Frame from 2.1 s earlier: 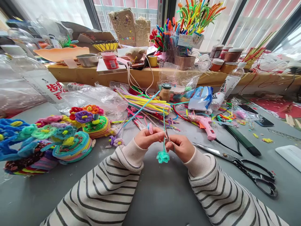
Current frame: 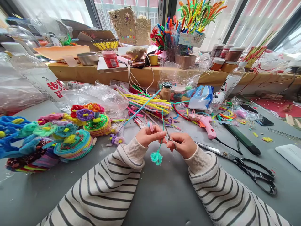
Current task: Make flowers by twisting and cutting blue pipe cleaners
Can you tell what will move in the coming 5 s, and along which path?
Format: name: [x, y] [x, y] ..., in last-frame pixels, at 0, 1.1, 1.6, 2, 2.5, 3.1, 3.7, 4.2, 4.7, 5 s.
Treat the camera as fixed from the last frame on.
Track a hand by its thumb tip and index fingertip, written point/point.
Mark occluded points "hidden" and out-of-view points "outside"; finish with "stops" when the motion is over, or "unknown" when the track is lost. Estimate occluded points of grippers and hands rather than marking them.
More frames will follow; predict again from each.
small yellow and silver scissors: [168, 136] [171, 133] [172, 131] [172, 132] [172, 131] [172, 130] [171, 131] [172, 129] [171, 130] [176, 126]
left hand: [166, 134]/[163, 137] [166, 135]/[162, 137] [169, 139]/[164, 141] [167, 138]/[163, 139] [167, 137]/[165, 140] [168, 136]/[166, 141] [168, 137]/[164, 140] [167, 136]/[163, 139] [170, 139]/[166, 143] [169, 138]/[169, 142]
right hand: [165, 144]/[173, 151] [169, 139]/[172, 149] [171, 139]/[172, 147] [168, 137]/[175, 148] [173, 141]/[171, 146] [170, 139]/[171, 147] [170, 141]/[168, 146] [170, 138]/[169, 146] [168, 138]/[170, 147] [174, 134]/[171, 142]

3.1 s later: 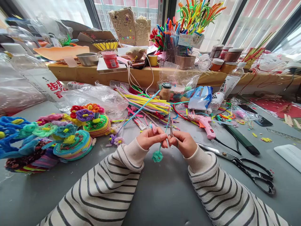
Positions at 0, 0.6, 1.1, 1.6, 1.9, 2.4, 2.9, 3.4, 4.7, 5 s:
teal pipe-cleaner flower: [158, 156] [153, 154] [153, 154] [155, 158] [160, 160] [159, 158] [159, 154] [159, 153] [151, 132] [155, 134]
small yellow and silver scissors: [171, 130] [170, 131] [171, 130] [170, 131] [175, 126] [171, 131] [171, 130] [173, 129] [172, 134] [153, 135]
left hand: [167, 137]/[165, 141] [167, 137]/[164, 141] [167, 136]/[163, 139] [169, 139]/[166, 143] [168, 138]/[169, 143] [167, 137]/[167, 141] [165, 134]/[164, 139] [169, 139]/[168, 142] [151, 119]/[151, 122] [154, 119]/[151, 124]
right hand: [170, 140]/[170, 147] [170, 141]/[168, 146] [170, 138]/[169, 146] [168, 139]/[170, 147] [173, 134]/[171, 143] [170, 140]/[167, 147] [167, 137]/[172, 147] [172, 136]/[169, 144] [168, 141]/[169, 138] [171, 131]/[167, 133]

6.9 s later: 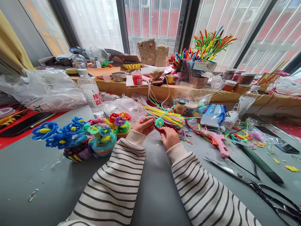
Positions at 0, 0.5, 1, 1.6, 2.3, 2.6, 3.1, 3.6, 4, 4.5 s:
teal pipe-cleaner flower: [159, 122] [153, 125] [159, 135] [161, 137] [152, 121] [151, 118] stops
red lighter with black top: [162, 131] [163, 133] [173, 128] [175, 126] [162, 130] [159, 131] stops
left hand: [154, 120]/[153, 118] [149, 117]/[150, 119] [165, 131]/[163, 132] [164, 137]/[165, 136] [151, 117]/[149, 117] [148, 115]/[146, 117] [149, 115]/[147, 116] [147, 115]/[145, 116] stops
right hand: [162, 133]/[160, 130] [160, 133]/[162, 131] [167, 126]/[166, 125] [168, 125]/[168, 126] [166, 125]/[157, 129] [163, 121]/[156, 135] [161, 121]/[158, 135] stops

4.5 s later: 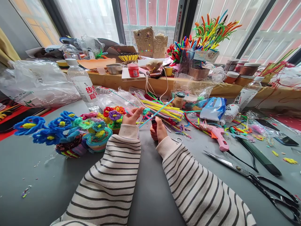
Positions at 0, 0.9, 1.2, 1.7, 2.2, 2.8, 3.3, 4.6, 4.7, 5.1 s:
teal pipe-cleaner flower: [146, 112] [146, 112] [146, 112] [147, 113] [147, 113] [149, 114] [151, 118] [152, 120] stops
red lighter with black top: [154, 126] [153, 127] [153, 127] [157, 125] [158, 124] [159, 124] [158, 122] [159, 119] stops
left hand: [143, 107]/[142, 109] [143, 108]/[143, 109] [143, 108]/[142, 110] [143, 108]/[142, 110] [142, 108]/[142, 112] [145, 109]/[144, 113] [150, 113]/[148, 116] [151, 114]/[152, 118] stops
right hand: [157, 116]/[156, 130] [155, 117]/[155, 131] [155, 116]/[155, 131] [165, 115]/[156, 130] [166, 116]/[156, 129] [167, 115]/[156, 127] [161, 115]/[157, 120] [157, 117]/[153, 118] [156, 117]/[153, 118] [160, 116]/[154, 117]

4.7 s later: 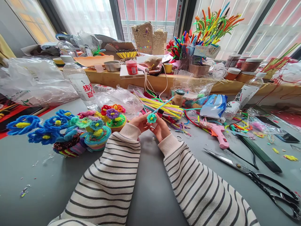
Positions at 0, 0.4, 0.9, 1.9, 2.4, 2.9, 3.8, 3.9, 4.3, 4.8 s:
teal pipe-cleaner flower: [151, 118] [152, 118] [152, 118] [152, 119] [153, 119] [157, 118] [166, 122] [167, 122] [173, 121] [176, 120]
red lighter with black top: [159, 117] [159, 116] [158, 116] [158, 116] [158, 116] [188, 121] hidden hidden hidden hidden
right hand: [155, 115]/[152, 116] [159, 114]/[153, 115] [161, 112]/[153, 115] [160, 113]/[153, 116] [163, 112]/[153, 116] [185, 123]/[186, 122] [183, 128]/[176, 135] [175, 133]/[169, 141] [170, 137]/[171, 139] [171, 134]/[172, 137]

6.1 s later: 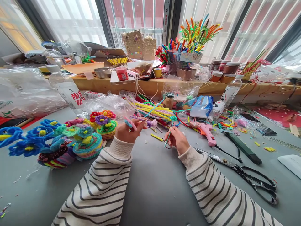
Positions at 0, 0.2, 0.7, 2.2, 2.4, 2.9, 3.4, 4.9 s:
teal pipe-cleaner flower: [174, 119] [173, 119] [173, 117] [170, 125] [176, 122] [162, 125] [162, 126] [167, 117]
bunch of small purple, pink and cream pipe-cleaner flowers: [151, 124] [151, 112] [155, 110] [154, 117] [155, 118] [156, 119] [158, 120] [161, 125]
left hand: [146, 122]/[145, 121] [148, 122]/[147, 120] [153, 125]/[148, 124] [161, 130]/[151, 119] [160, 130]/[149, 119] [161, 131]/[148, 117] [164, 133]/[153, 119] [165, 136]/[157, 120]
right hand: [170, 128]/[171, 133] [170, 128]/[171, 133] [167, 131]/[168, 133] [164, 136]/[163, 135] [166, 134]/[166, 133] [163, 138]/[162, 137] [164, 138]/[163, 137] [166, 135]/[164, 131]

